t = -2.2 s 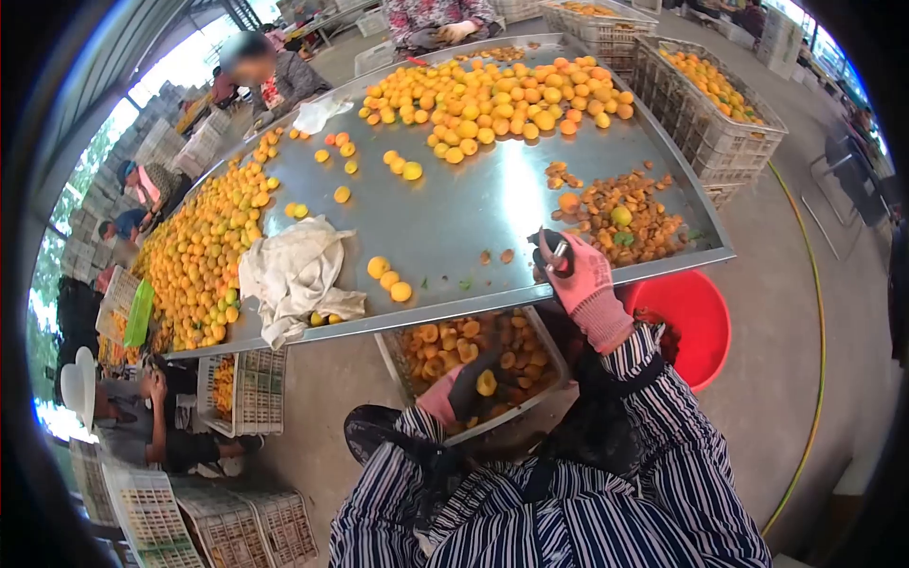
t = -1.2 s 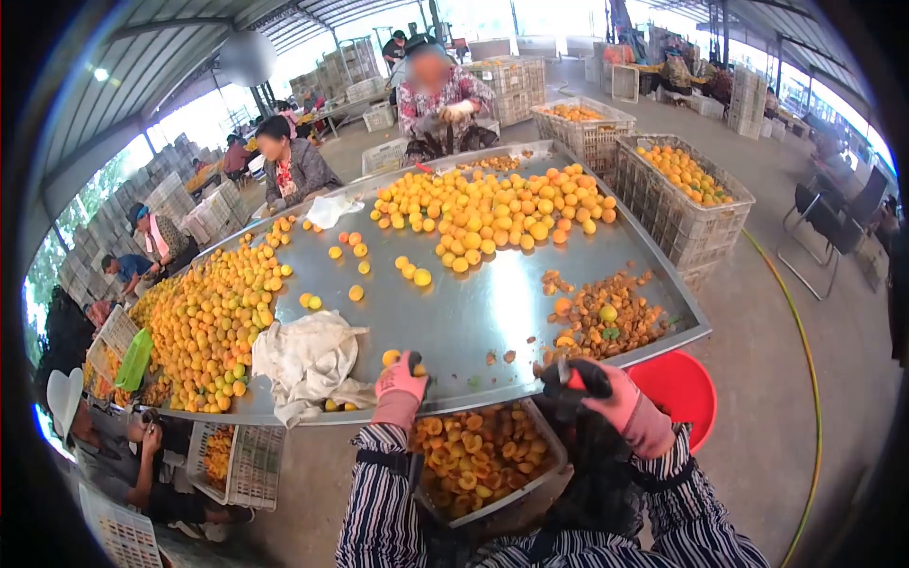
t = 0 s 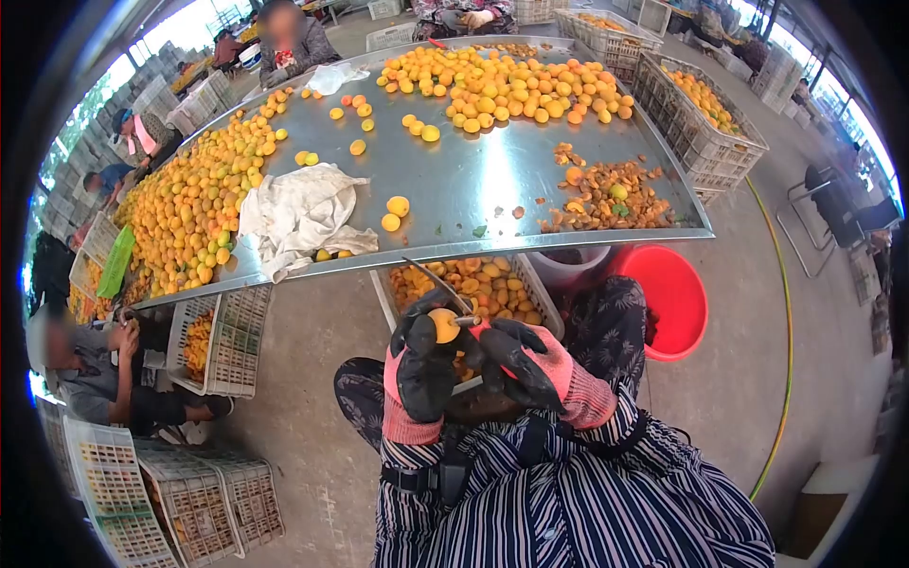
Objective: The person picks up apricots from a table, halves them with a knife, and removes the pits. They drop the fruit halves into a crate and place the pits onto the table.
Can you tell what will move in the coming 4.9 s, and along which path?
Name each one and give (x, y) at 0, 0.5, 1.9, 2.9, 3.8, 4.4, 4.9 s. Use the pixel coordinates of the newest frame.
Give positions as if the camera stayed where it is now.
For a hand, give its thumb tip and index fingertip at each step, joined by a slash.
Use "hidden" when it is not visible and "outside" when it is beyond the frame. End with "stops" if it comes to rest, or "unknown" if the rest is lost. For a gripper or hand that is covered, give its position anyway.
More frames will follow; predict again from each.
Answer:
red-handled curved knife: (463, 317) (462, 325) (458, 339) (462, 345) (456, 356) (507, 265) (498, 302)
orange apricot: (443, 325) (441, 329) (450, 316) (434, 307) (417, 313) (490, 332) (509, 345)
left hand: (421, 321)/(442, 296) (444, 332)/(446, 307) (428, 319)/(438, 286) (402, 309)/(434, 285) (384, 308)/(430, 285) (477, 323)/(474, 302) (527, 377)/(524, 335)
right hand: (509, 347)/(482, 331) (487, 365)/(469, 334) (492, 369)/(489, 339) (495, 377)/(488, 346) (493, 386)/(478, 349) (502, 297)/(497, 271) (514, 334)/(497, 337)

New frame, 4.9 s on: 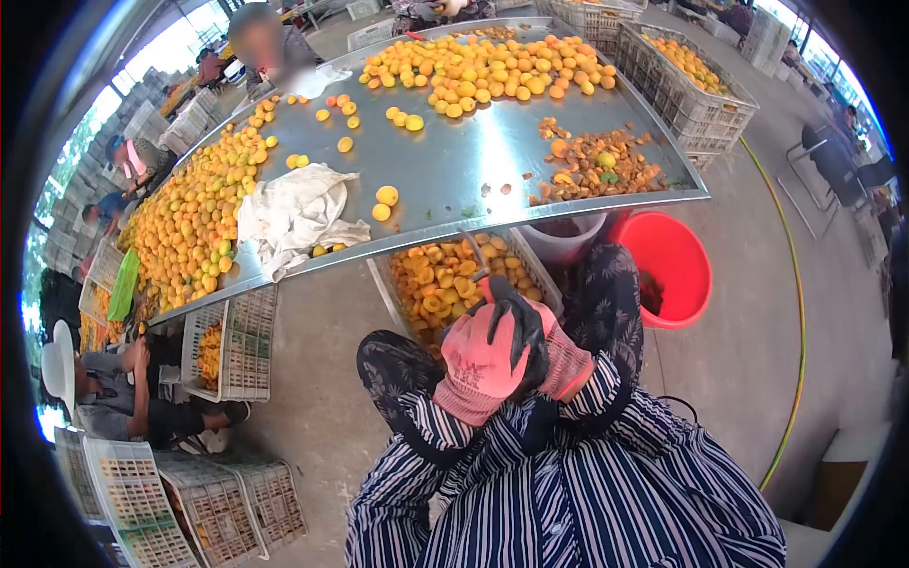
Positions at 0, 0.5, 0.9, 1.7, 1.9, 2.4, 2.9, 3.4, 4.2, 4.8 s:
red-handled curved knife: (481, 273) (486, 276) (506, 207) (552, 295) (556, 291) (569, 238) (567, 208) (571, 190) (530, 214) (465, 296)
orange apricot: (495, 315) (514, 327) (440, 304) (433, 299) (451, 293) (476, 244) (503, 195) hidden hidden hidden
large yellow apricot: (386, 196) (386, 196) (386, 196) (386, 196) (386, 196) (386, 196) (386, 196) (386, 196) (421, 194) (444, 300)
left hand: (518, 346)/(509, 303) (497, 322)/(485, 301) (421, 287)/(439, 276) (448, 292)/(426, 261) (460, 279)/(452, 266) (486, 228)/(487, 223) (492, 170)/(515, 183) (442, 224)/(430, 208) (413, 176)/(422, 177) (400, 273)/(451, 276)
right hand: (500, 303)/(484, 308) (504, 308)/(486, 302) (501, 239)/(491, 232) (491, 318)/(478, 293) (496, 310)/(485, 282) (543, 221)/(508, 225) (531, 194)/(525, 189) (536, 172)/(530, 170) (531, 234)/(530, 210) (497, 324)/(476, 304)

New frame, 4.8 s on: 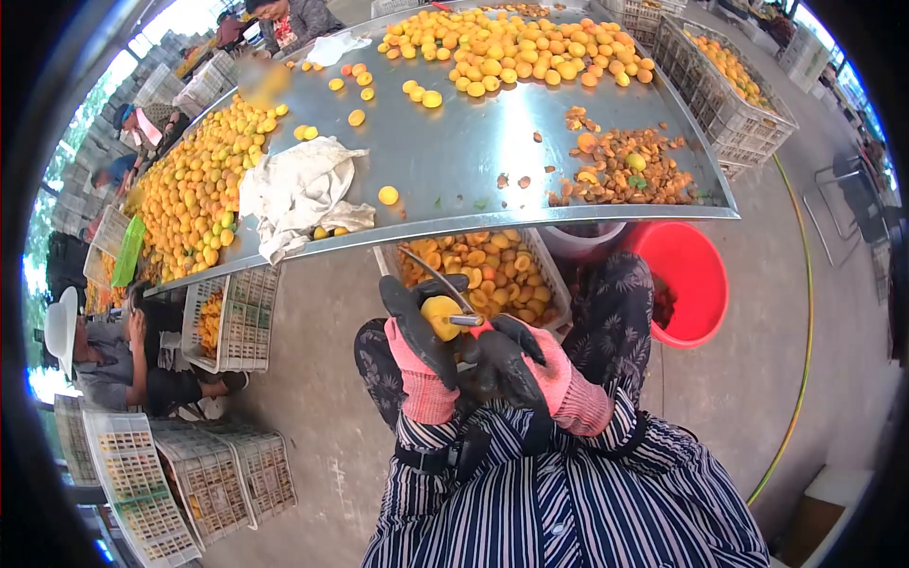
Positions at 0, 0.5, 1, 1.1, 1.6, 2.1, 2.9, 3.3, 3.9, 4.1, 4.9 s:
red-handled curved knife: (464, 315) (446, 339) (470, 280) (528, 234) (467, 343) (466, 344) (468, 341) (462, 353) (454, 340) (441, 341) (495, 235)
large yellow apricot: (442, 317) (435, 332) (442, 316) (420, 313) (425, 322) (429, 319) (425, 318) (404, 315) (413, 320) (399, 321) (451, 295)
left hand: (393, 289)/(451, 288) (396, 305)/(430, 299) (429, 311)/(437, 284) (417, 311)/(425, 281) (425, 332)/(416, 282) (413, 328)/(427, 283) (397, 314)/(418, 282) (377, 315)/(404, 286) (401, 325)/(403, 289) (377, 330)/(382, 292) (430, 291)/(447, 263)
right hand: (495, 351)/(476, 325) (472, 381)/(465, 346) (506, 328)/(513, 297) (530, 294)/(539, 261) (509, 378)/(486, 346) (495, 380)/(479, 352) (498, 375)/(491, 333) (494, 389)/(484, 343) (483, 377)/(478, 334) (469, 386)/(461, 337) (499, 276)/(495, 239)

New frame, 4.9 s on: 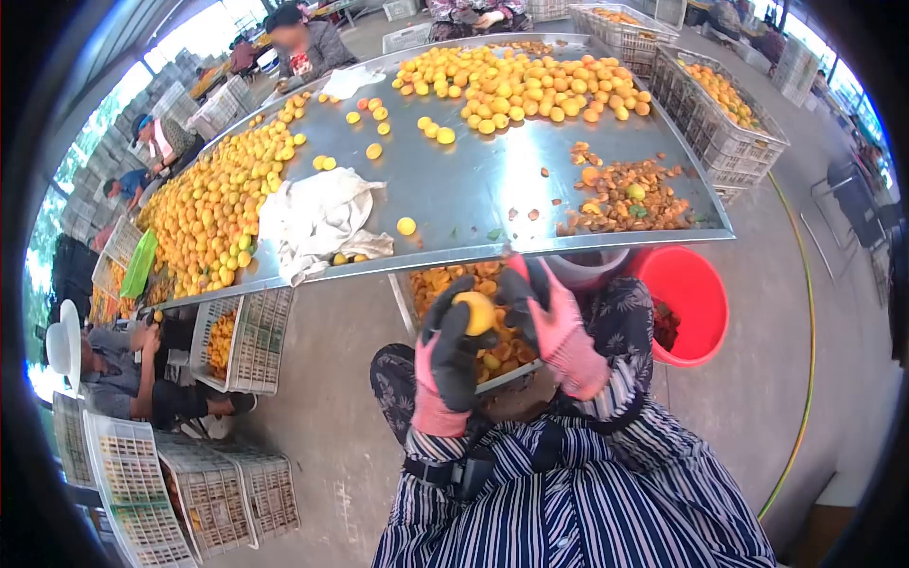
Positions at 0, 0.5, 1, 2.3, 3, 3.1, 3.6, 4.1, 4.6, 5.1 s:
red-handled curved knife: (513, 258) (499, 276) (463, 342) (487, 291) (532, 249) (593, 251) (577, 349) (572, 359) (606, 337) (610, 327)
large yellow apricot: (473, 312) hidden hidden (489, 348) (476, 338) (472, 343) (460, 347) (467, 348) (490, 342) (513, 330)
left hand: (456, 307)/(469, 284) (509, 339)/(496, 319) (528, 417)/(530, 387) (511, 342)/(517, 318) (457, 323)/(487, 311) (453, 322)/(487, 315) (447, 334)/(465, 322) (473, 336)/(482, 315) (488, 311)/(510, 318) (519, 311)/(530, 312)
right hand: (516, 294)/(512, 262) (495, 327)/(488, 304) (493, 406)/(480, 384) (495, 329)/(506, 306) (519, 292)/(524, 258) (531, 285)/(525, 274) (517, 369)/(500, 347) (515, 371)/(498, 353) (546, 357)/(529, 339) (571, 339)/(550, 324)

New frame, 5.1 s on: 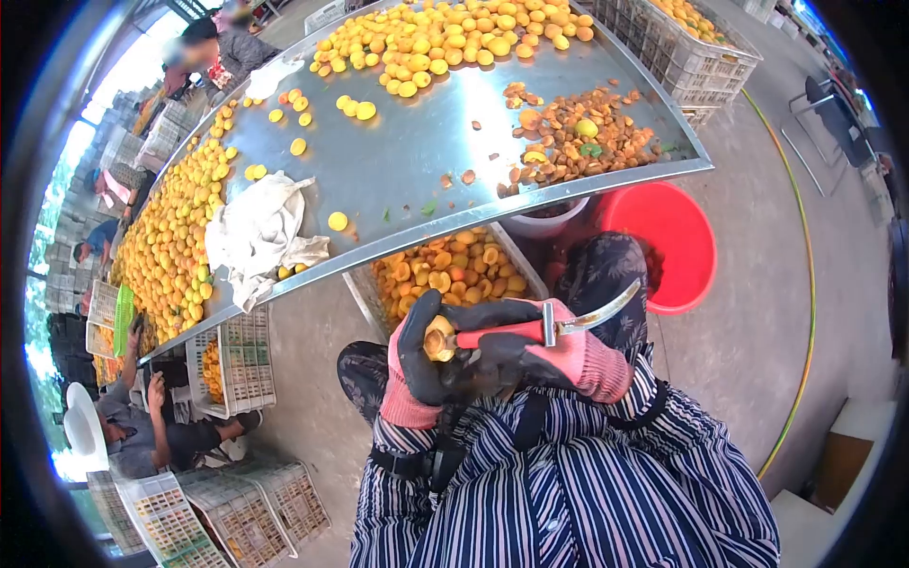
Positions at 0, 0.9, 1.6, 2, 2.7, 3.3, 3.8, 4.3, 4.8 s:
red-handled curved knife: (545, 327) (553, 196) (540, 174) (564, 175) (551, 223) (556, 239) (574, 217) (568, 182) (567, 181)
large yellow apricot: (439, 338) (434, 186) (463, 177) (463, 170) (440, 208) (454, 201) (473, 184) (485, 167) (483, 201)
left hand: (440, 317)/(458, 311) (428, 158)/(453, 167) (460, 142)/(473, 153) (449, 145)/(468, 134) (432, 188)/(442, 175) (434, 169)/(458, 169) (462, 153)/(483, 155) (471, 142)/(495, 147) (480, 177)/(495, 185)
right hand: (495, 351)/(471, 332) (499, 196)/(483, 175) (498, 182)/(489, 158) (527, 152)/(504, 141) (500, 220)/(484, 205) (504, 231)/(491, 203) (531, 200)/(513, 186) (539, 173)/(541, 140) (537, 176)/(539, 148)

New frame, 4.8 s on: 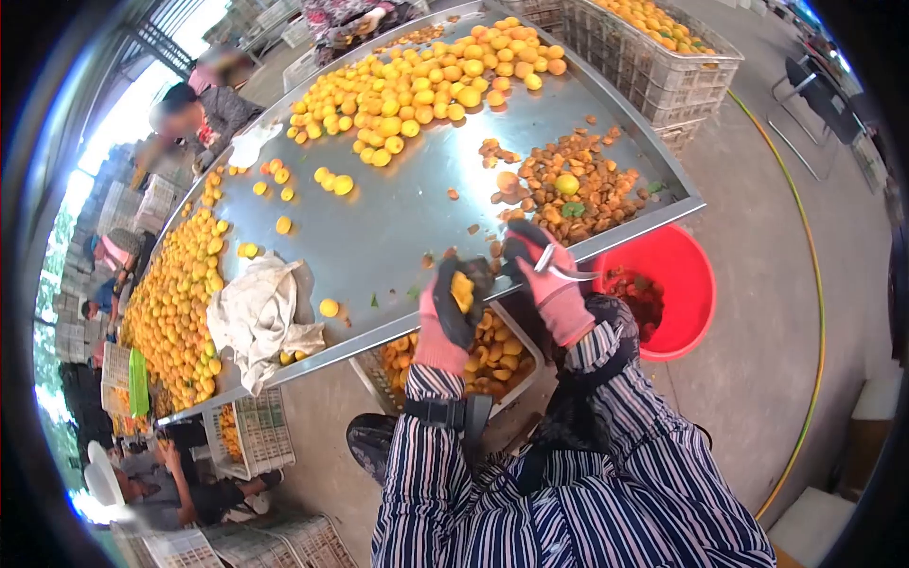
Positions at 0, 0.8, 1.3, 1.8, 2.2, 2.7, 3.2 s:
red-handled curved knife: (545, 260) (557, 265) (481, 316) (424, 422) (394, 467) (395, 462) (408, 462)
small yellow-orange apricot: (328, 308) (329, 303) (338, 372) (374, 449) (376, 468) (383, 466) (347, 462)
left hand: (455, 268)/(472, 271) (335, 303)/(321, 303) (322, 388)/(345, 342) (347, 451)/(360, 419) (353, 479)/(368, 440) (370, 473)/(377, 437) (331, 478)/(338, 435)
right hand: (514, 259)/(513, 227) (515, 248)/(511, 231) (495, 340)/(490, 307) (454, 455)/(437, 419) (444, 497)/(412, 470) (424, 490)/(410, 470) (448, 473)/(424, 460)

